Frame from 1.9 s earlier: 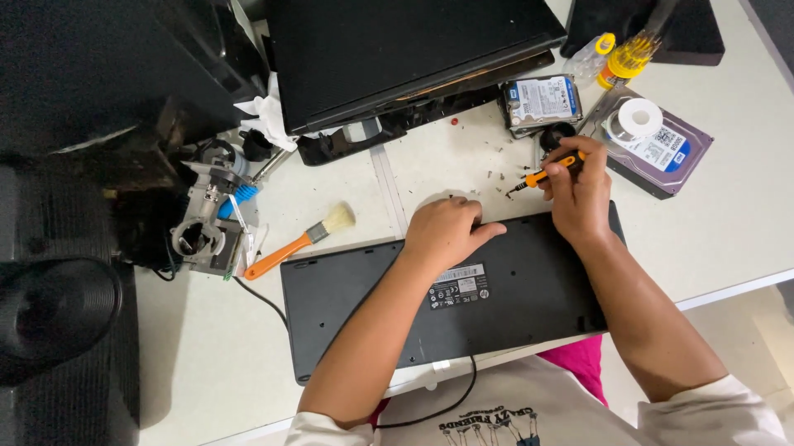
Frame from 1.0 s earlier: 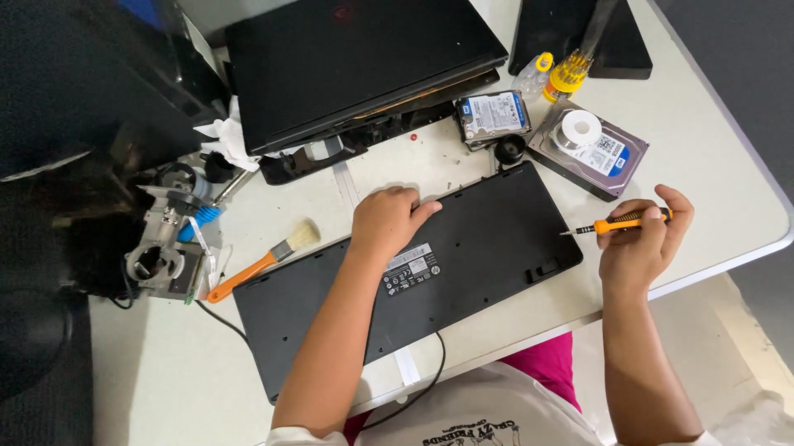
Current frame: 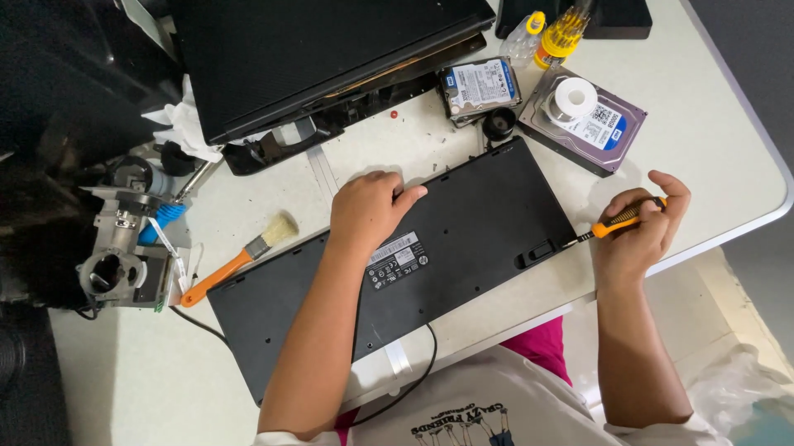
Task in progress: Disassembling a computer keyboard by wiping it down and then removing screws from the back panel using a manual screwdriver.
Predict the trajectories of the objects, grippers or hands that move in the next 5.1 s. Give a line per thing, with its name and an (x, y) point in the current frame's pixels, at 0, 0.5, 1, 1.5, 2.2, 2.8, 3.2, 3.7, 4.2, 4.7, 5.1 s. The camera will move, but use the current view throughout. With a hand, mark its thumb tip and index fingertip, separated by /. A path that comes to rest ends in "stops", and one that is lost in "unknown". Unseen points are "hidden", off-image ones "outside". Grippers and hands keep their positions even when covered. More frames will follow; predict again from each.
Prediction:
orange and black screwdriver: (614, 224) (615, 228) (617, 231) (601, 246) (614, 237) (609, 236) (624, 235) (616, 237) (593, 240) (581, 243) (588, 238)
right hand: (647, 203)/(649, 178) (647, 212)/(658, 193) (652, 217)/(658, 201) (627, 250)/(636, 230) (634, 231)/(638, 220) (622, 245)/(637, 244) (645, 226)/(659, 222) (633, 225)/(647, 227) (592, 248)/(594, 224) (574, 249)/(579, 226) (593, 227)/(594, 220)

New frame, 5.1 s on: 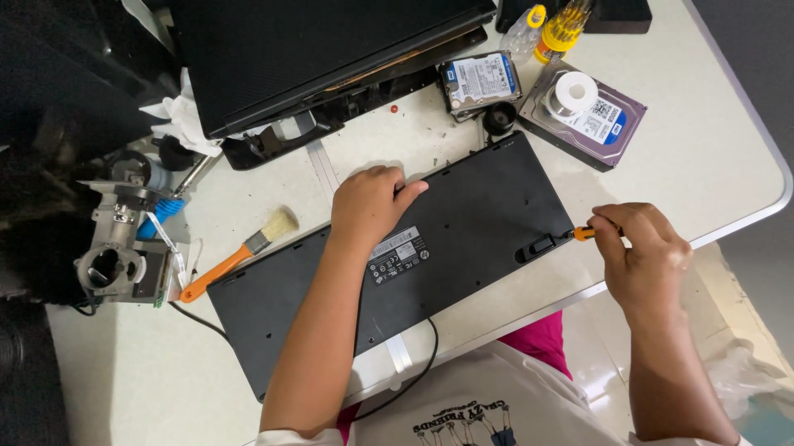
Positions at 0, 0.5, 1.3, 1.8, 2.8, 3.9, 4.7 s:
orange and black screwdriver: (588, 232) (592, 230) (597, 235) (603, 235) (497, 120) (494, 114) (484, 119)
left hand: (423, 183)/(394, 193) (423, 184)/(393, 197) (423, 184)/(395, 195) (424, 183)/(395, 194) (434, 216)/(413, 215) (425, 216)/(408, 218) (422, 219)/(404, 221)
right hand: (593, 220)/(594, 213) (580, 222)/(601, 211) (610, 245)/(603, 234) (584, 236)/(605, 224) (503, 118)/(533, 74) (495, 102)/(516, 64) (479, 114)/(501, 76)

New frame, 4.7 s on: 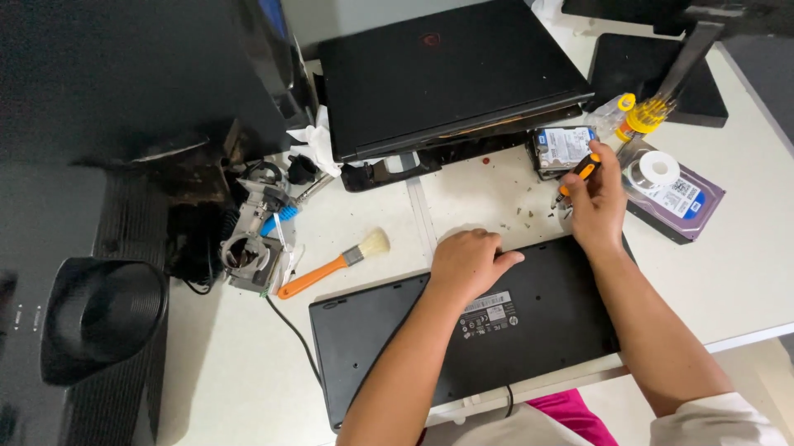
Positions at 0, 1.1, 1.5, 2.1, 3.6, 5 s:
orange and black screwdriver: (577, 176) (564, 232) (580, 255) (573, 219) (562, 241) (557, 252)
left hand: (517, 255)/(493, 255) (509, 237)/(497, 245) (506, 237)/(497, 247) (507, 239)/(502, 247) (514, 249)/(518, 247) (515, 250)/(520, 246)
right hand: (572, 171)/(599, 142) (563, 223)/(560, 183) (589, 249)/(600, 215) (587, 209)/(597, 189) (565, 237)/(586, 207) (555, 258)/(574, 234)

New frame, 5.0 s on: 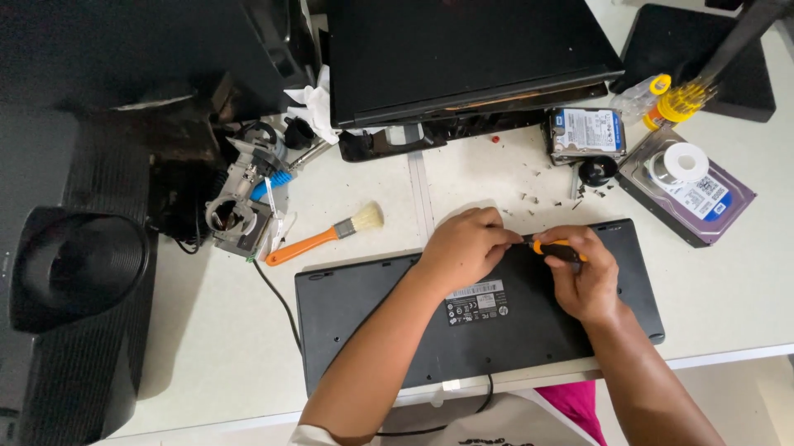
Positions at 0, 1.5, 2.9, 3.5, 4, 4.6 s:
orange and black screwdriver: (552, 249) (551, 247) (550, 233) (554, 238) (539, 236) (550, 229)
right hand: (549, 255)/(572, 232) (545, 253)/(573, 227) (558, 243)/(561, 217) (584, 247)/(549, 232) (550, 257)/(545, 232) (564, 244)/(559, 213)

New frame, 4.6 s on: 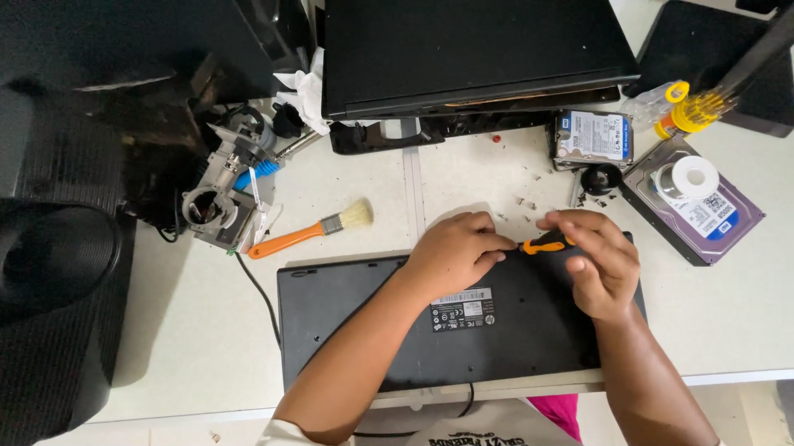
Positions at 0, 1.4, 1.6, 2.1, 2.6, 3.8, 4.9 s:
orange and black screwdriver: (545, 244) (538, 255) (535, 255) (539, 249) (538, 243) (614, 194) (613, 197)
left hand: (503, 254)/(510, 247) (503, 254)/(506, 239) (502, 254)/(506, 240) (498, 255)/(505, 243) (499, 257)/(502, 243) (503, 268)/(504, 241) (502, 270)/(503, 242)
right hand: (558, 262)/(556, 228) (540, 261)/(543, 240) (546, 269)/(545, 251) (546, 264)/(555, 244) (542, 259)/(547, 236) (616, 192)/(665, 167) (612, 195)/(667, 169)

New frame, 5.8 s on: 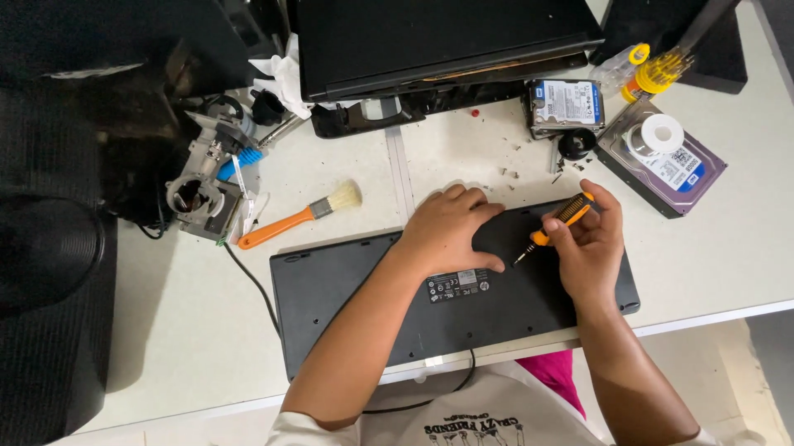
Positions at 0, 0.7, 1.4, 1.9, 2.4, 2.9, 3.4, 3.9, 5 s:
orange and black screwdriver: (556, 224) (554, 224) (554, 226) (561, 227) (554, 230) (547, 264) (535, 268) (541, 266) (544, 263)
left hand: (503, 268)/(497, 210) (503, 269)/(507, 212) (506, 268)/(515, 263) stops
right hand: (550, 220)/(590, 182) (553, 220)/(590, 183) (555, 223)/(590, 187) (567, 223)/(603, 189) (552, 231)/(588, 191) (542, 275)/(570, 246) (525, 280)/(543, 255) (532, 277)/(554, 254) (533, 273)/(563, 248)

